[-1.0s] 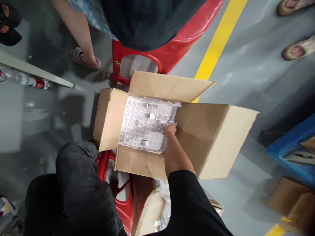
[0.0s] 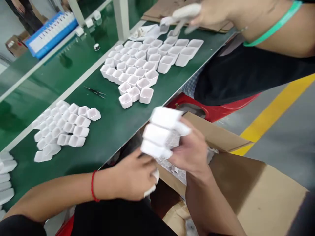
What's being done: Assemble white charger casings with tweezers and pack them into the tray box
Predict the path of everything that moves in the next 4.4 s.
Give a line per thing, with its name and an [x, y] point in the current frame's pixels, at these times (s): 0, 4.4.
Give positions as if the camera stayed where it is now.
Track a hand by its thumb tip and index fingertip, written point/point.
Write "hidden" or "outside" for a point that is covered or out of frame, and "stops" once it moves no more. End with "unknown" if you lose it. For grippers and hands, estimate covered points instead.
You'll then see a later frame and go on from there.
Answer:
left hand: [149, 177]/[148, 169] [120, 204]/[122, 198]

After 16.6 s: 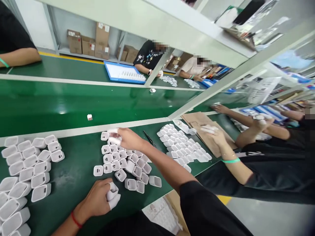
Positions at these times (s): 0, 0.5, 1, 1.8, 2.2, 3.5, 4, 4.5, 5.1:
white charger casing: [113, 189] [117, 185] [110, 180] [106, 157] [105, 159] [106, 159] [108, 160] [113, 159] [116, 162]
charger circuit module with white cap: [90, 117] [94, 117] [113, 132] [133, 137] [135, 151] [121, 155] [118, 155] [119, 154] [122, 156]
left hand: [114, 193]/[111, 196] [118, 201]/[113, 197] [112, 200]/[115, 193] [122, 164]/[118, 149] [117, 163]/[113, 151] [115, 164]/[116, 145] [116, 164]/[116, 145] [120, 163]/[119, 145] [122, 165]/[123, 147]
right hand: [112, 140]/[108, 134] [91, 122]/[94, 118] [116, 132]/[113, 134] [135, 141]/[129, 130] [134, 161]/[138, 142] [120, 163]/[124, 148] [118, 164]/[120, 148] [116, 161]/[111, 140] [117, 162]/[111, 145]

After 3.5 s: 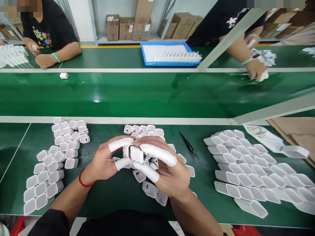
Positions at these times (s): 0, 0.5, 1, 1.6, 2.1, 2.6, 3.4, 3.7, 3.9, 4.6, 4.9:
white charger casing: [127, 151] [129, 152] [135, 153] [139, 157] [139, 154] [140, 151] [125, 139] [127, 149] [129, 151] [124, 146] [127, 144]
charger circuit module with white cap: [137, 155] [134, 154] [136, 152] [139, 156] [139, 153] [141, 150] [126, 139] [126, 150] [129, 151] [127, 145] [129, 144]
black tweezers: [189, 146] [189, 146] [189, 146] [189, 146] [189, 146] [189, 146] [186, 139] [191, 139] [221, 138] [156, 182] [151, 183]
left hand: [131, 161]/[134, 141] [132, 161]/[135, 141] [137, 163]/[138, 142] [139, 166]/[141, 146] [137, 163]/[139, 145] [136, 159]/[139, 143] [129, 147]/[126, 131] [128, 160]/[129, 140] [126, 153]/[131, 140] [123, 151]/[128, 137] [124, 153]/[129, 137]
right hand: [136, 162]/[141, 147] [134, 162]/[136, 146] [132, 158]/[130, 134] [132, 160]/[129, 140] [135, 156]/[127, 135] [134, 150]/[126, 138] [186, 142]/[190, 142] [192, 143]/[192, 143] [207, 138]/[200, 135] [148, 172]/[140, 156] [143, 169]/[137, 155]

